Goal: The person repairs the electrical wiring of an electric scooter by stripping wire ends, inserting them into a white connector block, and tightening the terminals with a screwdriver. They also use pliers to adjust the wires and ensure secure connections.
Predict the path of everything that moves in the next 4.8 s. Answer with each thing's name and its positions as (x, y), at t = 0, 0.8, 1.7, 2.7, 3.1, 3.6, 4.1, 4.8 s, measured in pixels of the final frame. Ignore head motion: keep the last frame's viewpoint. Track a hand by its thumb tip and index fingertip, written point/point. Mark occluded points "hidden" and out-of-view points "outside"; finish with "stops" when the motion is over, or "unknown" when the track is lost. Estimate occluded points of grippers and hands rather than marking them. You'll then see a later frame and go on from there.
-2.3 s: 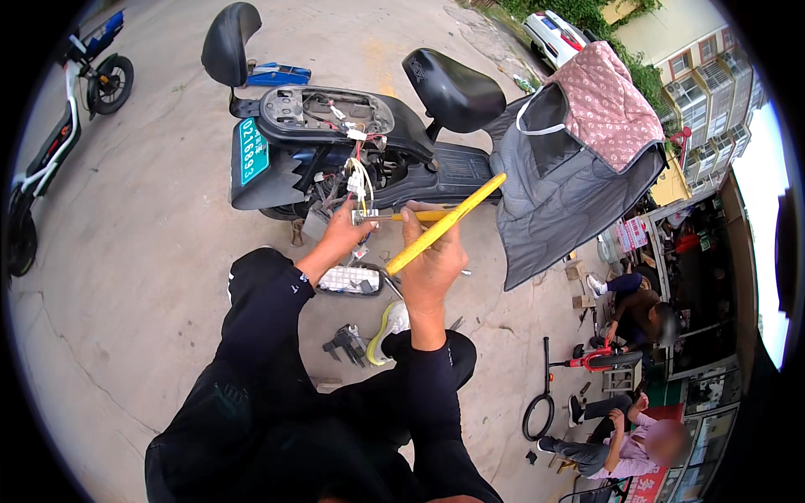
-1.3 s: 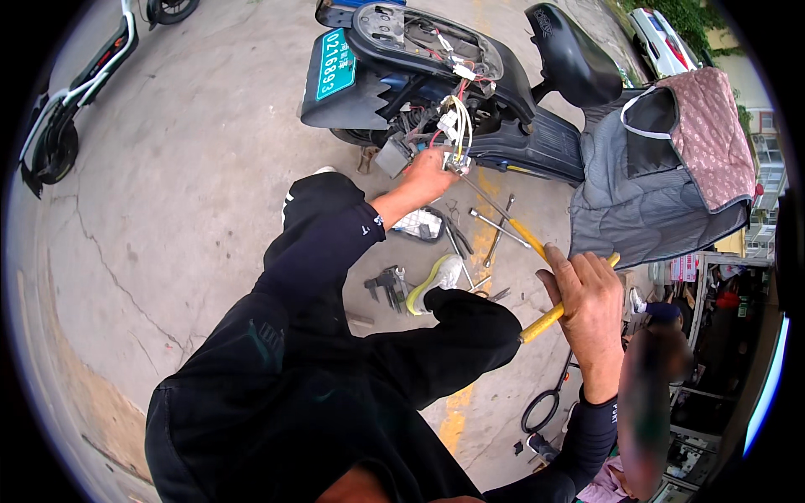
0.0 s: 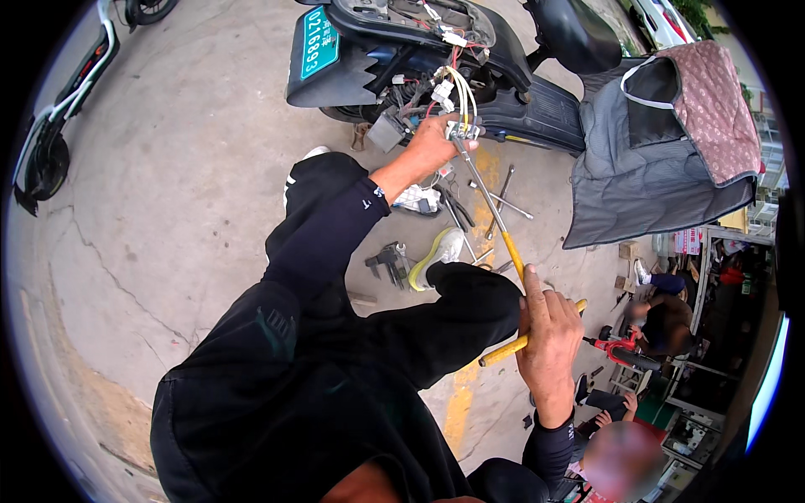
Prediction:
yellow T-handle socket wrench: (509, 245) (526, 217) (512, 242) (524, 235) (548, 220) (550, 220) (544, 218) (549, 224)
right hand: (529, 308)/(539, 266) (561, 272)/(553, 231) (527, 276)/(520, 256) (549, 287)/(544, 248) (584, 240)/(567, 224) (607, 250)/(594, 240) (584, 288)/(606, 255) (588, 289)/(615, 254)

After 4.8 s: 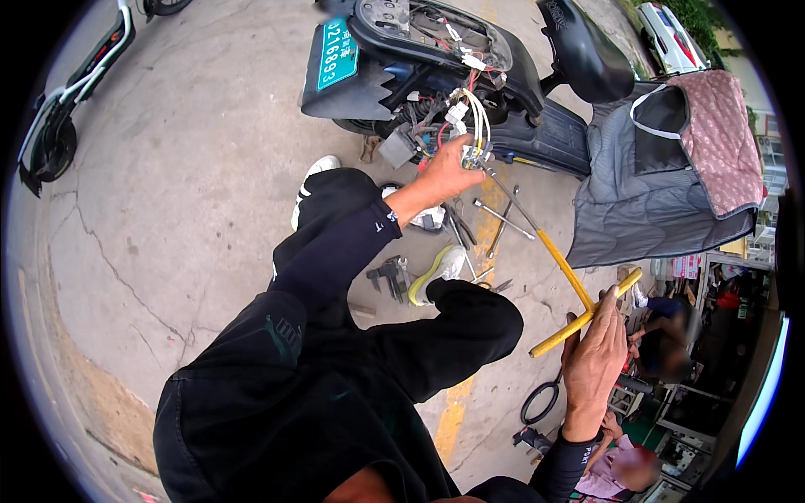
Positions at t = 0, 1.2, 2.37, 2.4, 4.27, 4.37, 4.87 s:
yellow T-handle socket wrench: (553, 251) (557, 237) (540, 256) (537, 257) (489, 271) (495, 238) (487, 239)
white terminal block with wires: (475, 156) (475, 156) (474, 158) (475, 161) (422, 111) (456, 131) (545, 124)
gray metal controller box: hidden hidden hidden hidden (441, 210) (480, 221) (555, 199)
left hand: (486, 173)/(483, 150) (481, 125)/(492, 150) (483, 132)/(492, 157) (482, 133)/(490, 158) (434, 74)/(442, 95) (458, 93)/(466, 112) (551, 128)/(544, 127)
right hand: (586, 315)/(615, 285) (595, 286)/(595, 249) (557, 293)/(556, 281) (554, 294)/(552, 284) (489, 285)/(497, 276) (499, 253)/(511, 232) (523, 179)/(536, 162)

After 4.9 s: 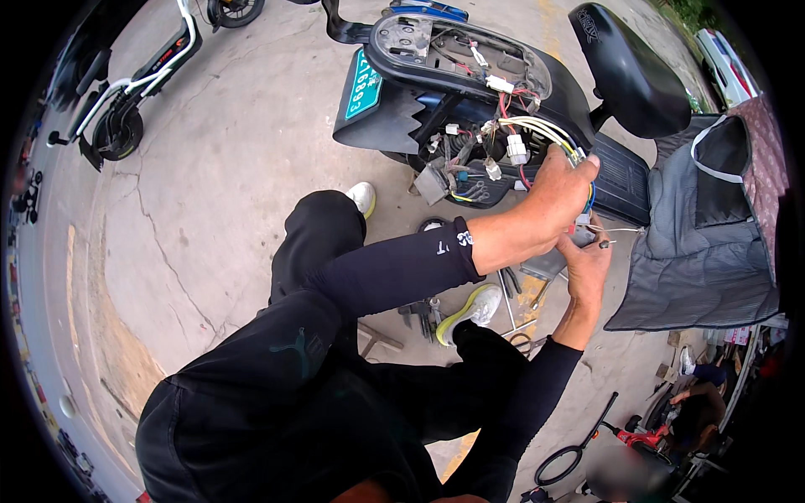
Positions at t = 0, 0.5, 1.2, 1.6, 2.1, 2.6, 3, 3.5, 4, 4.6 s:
white terminal block with wires: (579, 158) (484, 179) stops
gray metal controller box: (551, 260) (581, 231) (542, 235) (519, 232) (482, 208) (431, 196) stops
white wiring harness plug: (492, 167) (493, 167) (452, 160) (446, 160) (448, 163) (440, 150) (438, 145) (453, 153) (438, 99) (447, 146)
white controller cable connector: hidden hidden hidden hidden hidden hidden (431, 152) (448, 160) (389, 183) (384, 165)
left hand: (586, 163)/(581, 163) (477, 150)/(462, 122) (469, 128)/(468, 134) (460, 130)/(462, 146) (442, 158)/(456, 159) (451, 133)/(454, 145) (446, 125)/(450, 137) (459, 136)/(464, 145) (442, 87)/(451, 97) (450, 124)/(459, 140)
right hand: (554, 226)/(573, 206) (590, 193)/(609, 188) (544, 216)/(556, 205) (515, 219)/(528, 205) (488, 202)/(500, 197) (456, 224)/(457, 246) (446, 166)/(442, 160) (443, 165)/(437, 171) (401, 188)/(404, 195) (387, 211)/(387, 192)

